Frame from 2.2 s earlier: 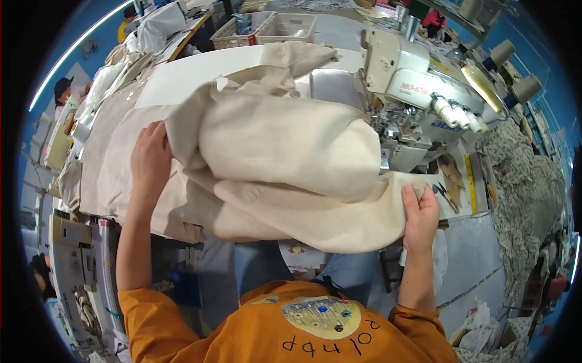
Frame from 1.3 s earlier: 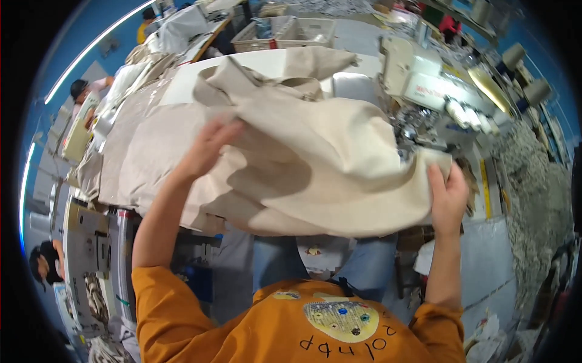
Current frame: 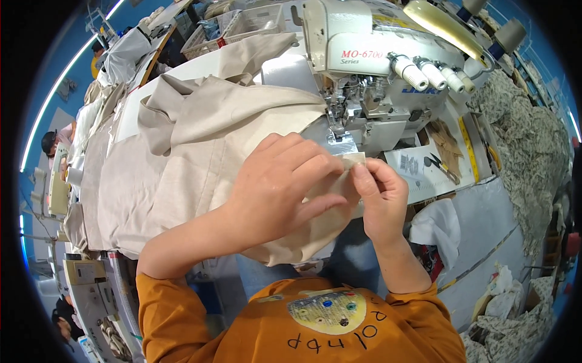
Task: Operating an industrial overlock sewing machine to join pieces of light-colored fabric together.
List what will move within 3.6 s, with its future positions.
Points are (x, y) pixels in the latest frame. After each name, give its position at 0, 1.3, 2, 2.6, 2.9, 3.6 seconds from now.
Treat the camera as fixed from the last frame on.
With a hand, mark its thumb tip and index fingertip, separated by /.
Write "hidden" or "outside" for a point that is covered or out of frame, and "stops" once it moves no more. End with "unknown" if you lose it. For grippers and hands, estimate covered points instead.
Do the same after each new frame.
beige fabric garment: (241, 150) (241, 142) (240, 139) (238, 138) (240, 141) (270, 180)
left hand: (330, 194)/(334, 172) (331, 183)/(327, 177) (325, 179)/(335, 175) (340, 179)/(337, 172) (344, 183)/(341, 173) (271, 125)/(278, 122)
right hand: (351, 172)/(346, 164) (351, 185)/(355, 173) (353, 181)/(352, 175) (354, 187)/(355, 177) (351, 186)/(353, 177) (319, 231)/(334, 209)

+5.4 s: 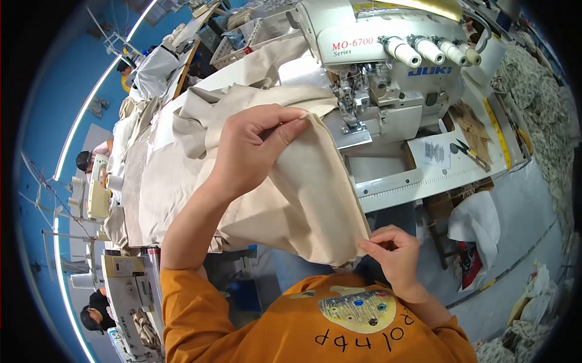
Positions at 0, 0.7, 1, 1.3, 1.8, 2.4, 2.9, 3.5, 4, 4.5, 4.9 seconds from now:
beige fabric garment: (277, 181) (286, 185) (295, 180) (297, 178) (300, 178) (296, 160) (286, 160) (284, 162) (282, 163) (269, 164) (252, 163)
left hand: (296, 124)/(298, 116) (333, 139)/(323, 133) (339, 139)/(340, 134) (339, 134)/(340, 126) (329, 135)/(337, 128) (324, 106)/(326, 103) (317, 92)/(323, 88) (319, 90)/(323, 88) (317, 89)/(322, 86) (250, 198)/(238, 182) (227, 187)/(224, 186)
right hand: (360, 242)/(368, 241) (369, 255)/(382, 248) (370, 258)/(377, 251) (372, 256)/(377, 248) (374, 253)/(377, 245) (373, 233)/(376, 227) (368, 217)/(371, 210) (368, 216)/(371, 208) (368, 212)/(371, 203) (392, 195)/(394, 190) (391, 191)/(395, 183)

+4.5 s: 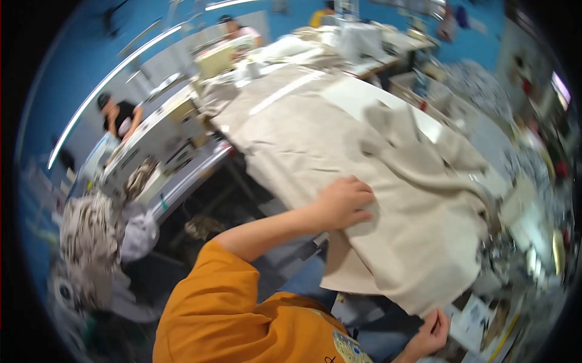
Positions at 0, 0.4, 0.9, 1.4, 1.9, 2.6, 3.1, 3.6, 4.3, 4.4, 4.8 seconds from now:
beige fabric garment: (414, 222) (406, 210) (390, 203) (383, 208) (414, 235) (434, 248) (447, 242) (453, 247) stops
left hand: (367, 221)/(372, 201) (359, 193)/(356, 189) (359, 172)/(354, 170) (360, 165)/(353, 163) (368, 192)/(379, 180) (405, 307)/(419, 308) (429, 259)/(440, 254) (460, 179)/(463, 170) (433, 216)/(448, 212) (426, 246)/(440, 244) (405, 316)/(423, 321)
right hand: (434, 312)/(438, 310) (439, 310)/(443, 307) (443, 308)/(451, 302) (442, 313)/(448, 307) (424, 316)/(424, 318) (423, 317)/(424, 312) (424, 310)/(423, 309) (423, 305)/(433, 303) (467, 329)/(479, 319) (469, 329)/(477, 320) (472, 331)/(475, 326)

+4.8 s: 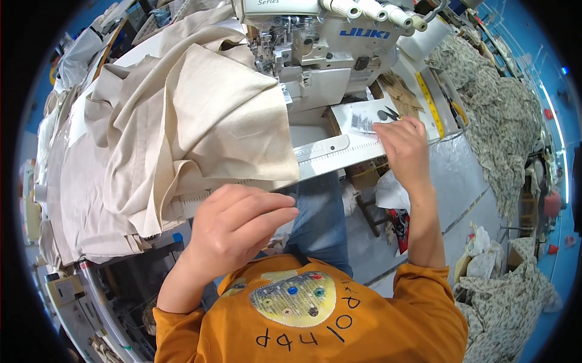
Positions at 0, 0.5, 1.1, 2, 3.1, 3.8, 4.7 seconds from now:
beige fabric garment: (200, 123) (184, 124) (200, 119) (195, 123) (184, 112) (184, 111) (191, 123)
white satin care label: hidden hidden hidden (404, 108) (268, 117) (264, 117) (257, 122)
left hand: (270, 221)/(288, 209) (273, 205)/(292, 191) (272, 211)/(289, 198) (277, 208)/(293, 198) (252, 147)/(268, 124) (251, 148)/(267, 124) (185, 123)/(150, 94)
right hand: (384, 136)/(381, 128) (382, 121)/(384, 113) (388, 146)/(384, 137) (412, 117)/(413, 107) (282, 141)/(281, 128) (279, 142)/(277, 134) (279, 129)/(275, 136)

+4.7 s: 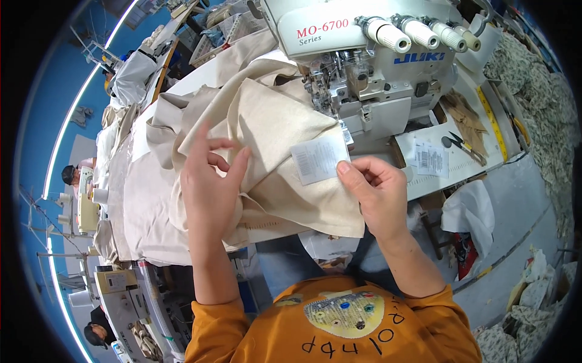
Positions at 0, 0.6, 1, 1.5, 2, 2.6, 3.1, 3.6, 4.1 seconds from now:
beige fabric garment: (255, 154) (255, 155) (251, 142) (258, 150) (261, 150) (260, 159) (246, 149) (245, 149) (247, 143)
left hand: (248, 158)/(211, 128) (219, 119)/(214, 110) (295, 206)/(304, 192) (317, 221)/(322, 211) (321, 221)/(326, 210) (333, 238)/(330, 224) (312, 168)/(315, 151) (312, 166)/(318, 152) (295, 161)/(313, 144)
right hand: (341, 165)/(338, 171) (340, 167)/(337, 172) (340, 166)/(336, 174) (341, 168)/(335, 173) (346, 172)/(336, 171) (350, 187)/(340, 181) (348, 214)/(346, 208) (353, 231)/(351, 220) (356, 224)/(351, 214)

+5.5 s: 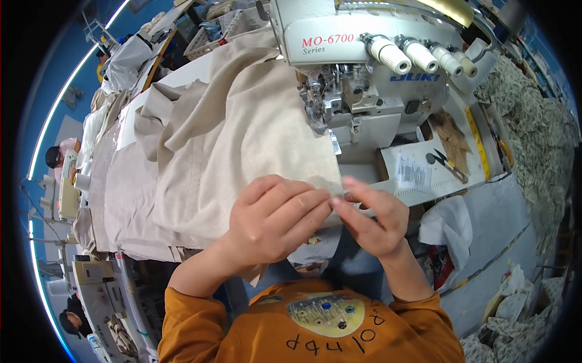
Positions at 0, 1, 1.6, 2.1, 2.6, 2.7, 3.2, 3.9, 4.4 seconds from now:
beige fabric garment: (238, 150) (227, 136) (198, 139) (216, 150) (202, 157) (221, 180) (222, 178) (224, 193) (209, 188)
left hand: (307, 216)/(322, 201) (297, 190)/(313, 165) (286, 125)/(288, 105) (182, 105)/(169, 86) (134, 103)/(127, 101) (109, 126)/(100, 121) (143, 161)/(132, 132) (176, 162)/(169, 132) (118, 138)/(119, 125)
right hand: (342, 207)/(339, 198) (341, 171)/(336, 161) (269, 243)/(281, 209) (262, 236)/(271, 213) (337, 212)/(325, 202) (389, 184)/(396, 160) (351, 195)/(353, 189) (374, 183)/(384, 157) (317, 177)/(329, 147)

